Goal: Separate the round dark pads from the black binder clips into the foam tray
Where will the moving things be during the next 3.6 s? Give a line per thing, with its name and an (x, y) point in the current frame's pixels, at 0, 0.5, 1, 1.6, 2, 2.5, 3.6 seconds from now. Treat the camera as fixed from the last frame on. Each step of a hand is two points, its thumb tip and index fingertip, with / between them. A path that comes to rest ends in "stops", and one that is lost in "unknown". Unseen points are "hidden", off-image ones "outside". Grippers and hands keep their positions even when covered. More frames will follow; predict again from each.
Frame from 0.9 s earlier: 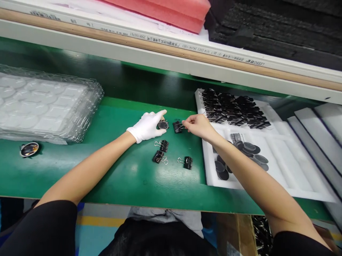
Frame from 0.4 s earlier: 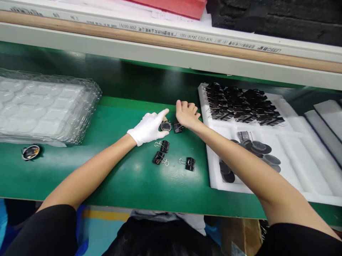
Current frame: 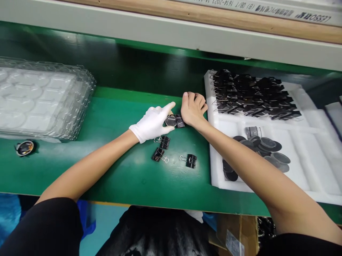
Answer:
round dark pad with metal rim: (171, 121) (172, 120) (173, 120) (163, 121) (164, 115) (169, 118) (174, 119)
black binder clip: (180, 122) (179, 120) (180, 120) (161, 116) (158, 113) (162, 118) (166, 117)
black binder clip: (191, 161) (191, 161) (191, 161) (187, 146) (180, 118) stops
left hand: (170, 126)/(174, 104) (172, 126)/(175, 105) (173, 126)/(176, 106) (159, 125)/(168, 112) (162, 121)/(160, 108) (167, 124)/(164, 111) (165, 106)/(161, 118)
right hand: (185, 93)/(184, 95) (187, 92)/(184, 98) (186, 92)/(183, 98) (190, 147)/(190, 149) (178, 106)/(189, 117) (183, 86)/(180, 91) (179, 126)/(177, 114)

